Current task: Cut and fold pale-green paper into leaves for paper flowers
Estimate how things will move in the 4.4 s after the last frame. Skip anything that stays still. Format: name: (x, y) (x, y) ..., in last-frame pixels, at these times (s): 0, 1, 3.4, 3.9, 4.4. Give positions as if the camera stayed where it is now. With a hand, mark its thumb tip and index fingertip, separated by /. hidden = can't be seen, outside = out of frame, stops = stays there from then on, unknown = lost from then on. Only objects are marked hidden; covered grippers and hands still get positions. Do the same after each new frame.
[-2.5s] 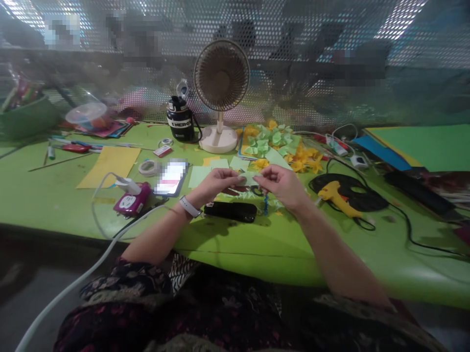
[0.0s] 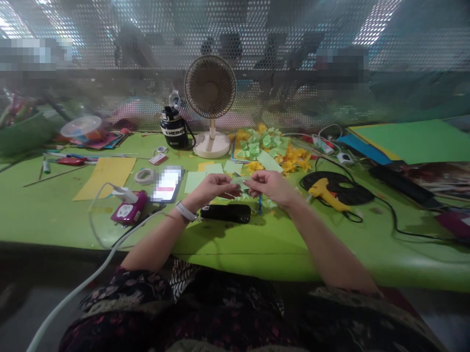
folded pale-green paper leaf: (242, 183) (251, 211) stops
left hand: (241, 185)/(235, 188) (251, 213)/(244, 214) unknown
right hand: (240, 184)/(250, 186) (250, 216)/(259, 214) (249, 216)/(252, 215) unknown

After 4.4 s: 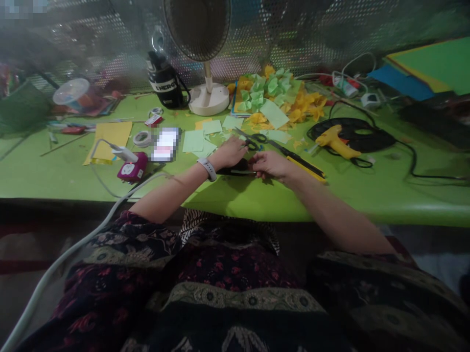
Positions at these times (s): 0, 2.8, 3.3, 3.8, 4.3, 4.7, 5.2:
folded pale-green paper leaf: (250, 166) hidden hidden (250, 166) (255, 132) (236, 130) (236, 133)
left hand: (246, 148)/(247, 150) (257, 134)/(255, 141) (252, 149)/(253, 145) (240, 140)/(243, 141) (232, 128)/(236, 132) (230, 126)/(231, 135) (231, 128)/(231, 137)
right hand: (247, 170)/(250, 165) (203, 144)/(208, 153) (215, 134)/(216, 139) (247, 165)/(251, 166) (258, 131)/(266, 134) (236, 123)/(241, 129) (236, 132)/(241, 134)

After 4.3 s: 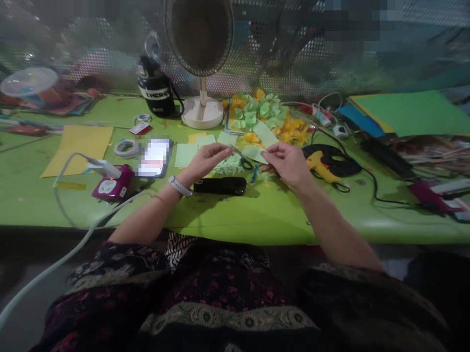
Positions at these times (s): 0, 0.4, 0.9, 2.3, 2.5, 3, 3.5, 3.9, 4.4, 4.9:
folded pale-green paper leaf: (254, 154) (237, 152) (235, 155) (233, 156) (233, 154) (233, 157) (233, 158) (232, 157) (237, 153) (237, 152)
left hand: (234, 150)/(235, 153) (231, 147)/(230, 155) (231, 149)/(230, 156) (234, 153)/(233, 160) (233, 157)/(231, 159) (234, 160)/(232, 162) (237, 164)/(228, 166) (238, 169)/(233, 155) (235, 159)/(233, 146) (229, 150)/(228, 148)
right hand: (257, 155)/(264, 157) (238, 147)/(240, 151) (237, 155)/(240, 155) (240, 157)/(237, 158) (238, 157)/(236, 158) (238, 160)/(235, 159) (239, 156)/(237, 143) (234, 161)/(235, 149) (246, 147)/(246, 141) (243, 154)/(241, 144)

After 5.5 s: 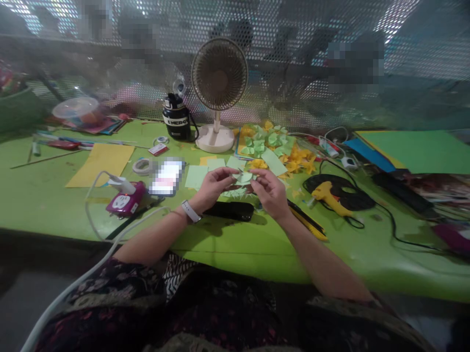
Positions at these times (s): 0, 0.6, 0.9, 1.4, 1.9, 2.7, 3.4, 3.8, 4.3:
folded pale-green paper leaf: (244, 179) (243, 180) (244, 181) (242, 180) (242, 180) (239, 179) (235, 175) (244, 178) (245, 182)
left hand: (238, 178)/(237, 175) (241, 181)/(242, 171) (241, 182)/(243, 172) (242, 183)/(243, 172) (243, 182)/(243, 168) (241, 182)/(240, 163) (236, 179)/(234, 160) (238, 181)/(242, 173) (237, 184)/(243, 179)
right hand: (250, 182)/(249, 174) (251, 183)/(246, 175) (250, 185)/(247, 177) (251, 181)/(247, 177) (252, 182)/(244, 178) (244, 190)/(237, 177) (237, 190)/(237, 168) (252, 175)/(252, 177) (246, 179)/(254, 178)

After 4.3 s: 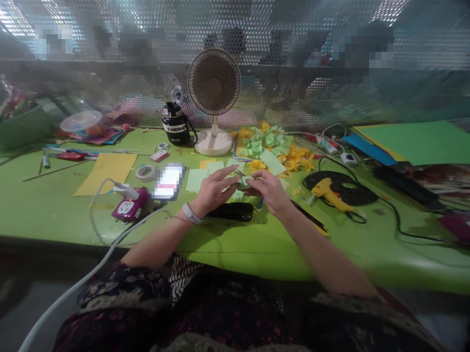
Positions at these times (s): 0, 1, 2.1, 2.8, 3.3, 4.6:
left hand: (236, 185)/(241, 180) (236, 183)/(241, 178) (235, 182)/(238, 181) (234, 186)/(241, 182) (236, 185)/(240, 180) (234, 174)/(237, 170)
right hand: (244, 180)/(252, 179) (244, 184)/(241, 179) (243, 185)/(238, 185) (244, 186)/(239, 185) (244, 186)/(239, 181) (252, 178)/(249, 178)

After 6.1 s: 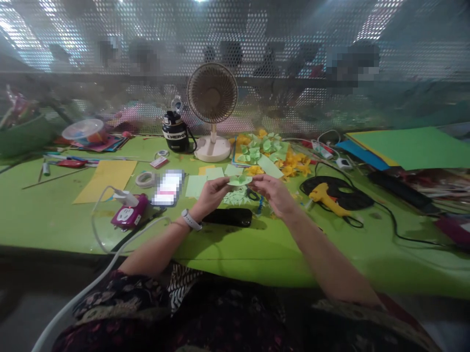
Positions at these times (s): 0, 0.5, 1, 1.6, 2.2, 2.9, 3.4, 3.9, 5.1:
folded pale-green paper leaf: (239, 181) (241, 185) (242, 186) (243, 186) (241, 188) (239, 188) (240, 189) (239, 191) (239, 184)
left hand: (236, 186)/(240, 181) (235, 189)/(241, 180) (236, 190)/(242, 182) (235, 191)/(242, 182) (233, 189)/(241, 182) (231, 189)/(239, 185) (232, 191)/(237, 189) (233, 192)/(231, 200) (250, 210)/(242, 177)
right hand: (253, 181)/(251, 181) (254, 180)/(253, 180) (254, 179)/(254, 182) (253, 180)/(253, 181) (249, 189)/(246, 181) (248, 189)/(240, 186) (246, 192)/(240, 190) (244, 193)/(238, 191) (220, 221)/(233, 178)

